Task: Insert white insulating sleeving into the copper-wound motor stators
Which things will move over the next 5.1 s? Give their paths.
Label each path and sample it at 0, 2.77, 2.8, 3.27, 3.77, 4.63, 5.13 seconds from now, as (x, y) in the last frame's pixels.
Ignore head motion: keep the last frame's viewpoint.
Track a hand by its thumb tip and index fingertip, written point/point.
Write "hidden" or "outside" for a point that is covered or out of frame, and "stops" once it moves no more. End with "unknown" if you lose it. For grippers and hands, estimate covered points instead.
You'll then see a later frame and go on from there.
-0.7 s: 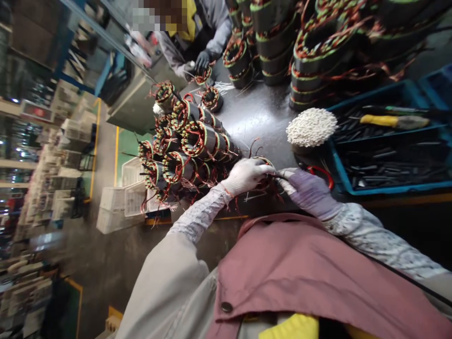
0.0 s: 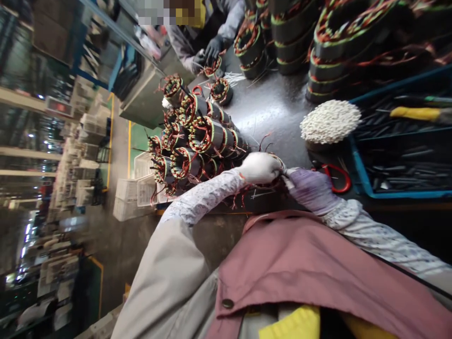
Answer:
left hand: (282, 181)/(275, 183) (174, 195)/(175, 192) (173, 195)/(174, 191) (245, 208)/(255, 202) (277, 175)/(286, 173) (281, 179)/(277, 165) (272, 175)/(278, 163)
right hand: (285, 177)/(285, 178) (279, 155)/(282, 156) (279, 155)/(282, 156) (292, 176)/(292, 173) (288, 181)/(288, 180) unknown

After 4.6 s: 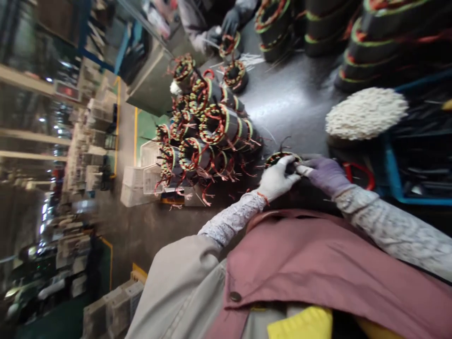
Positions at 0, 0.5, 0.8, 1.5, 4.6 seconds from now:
left hand: (296, 177)/(294, 161) (287, 171)/(296, 159) (298, 172)/(298, 177) (289, 194)/(287, 194) (156, 197)/(157, 196)

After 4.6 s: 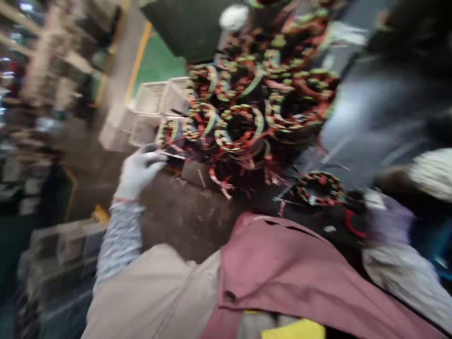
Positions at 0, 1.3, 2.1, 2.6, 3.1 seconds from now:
copper-wound motor stator: (320, 190) (320, 191) (319, 193) (324, 202) (318, 191)
left hand: (170, 162)/(172, 160) (315, 202)/(312, 203) (327, 203)/(323, 198) (340, 196)/(335, 199) (316, 213)/(314, 211)
right hand: (361, 189)/(348, 189) (322, 210)/(317, 199) (338, 196)/(335, 194) (343, 205)/(338, 206) (361, 199)/(341, 188)

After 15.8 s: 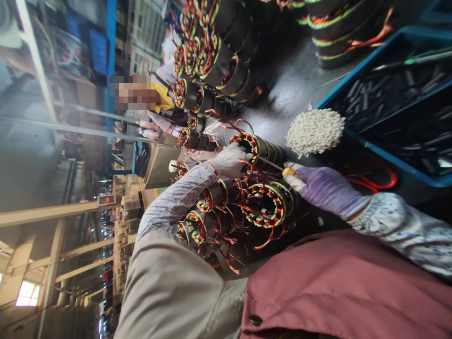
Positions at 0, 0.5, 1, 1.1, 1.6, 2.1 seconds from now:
yellow-handled screwdriver: hidden (270, 164) (290, 171) (294, 173) (270, 170) (299, 176)

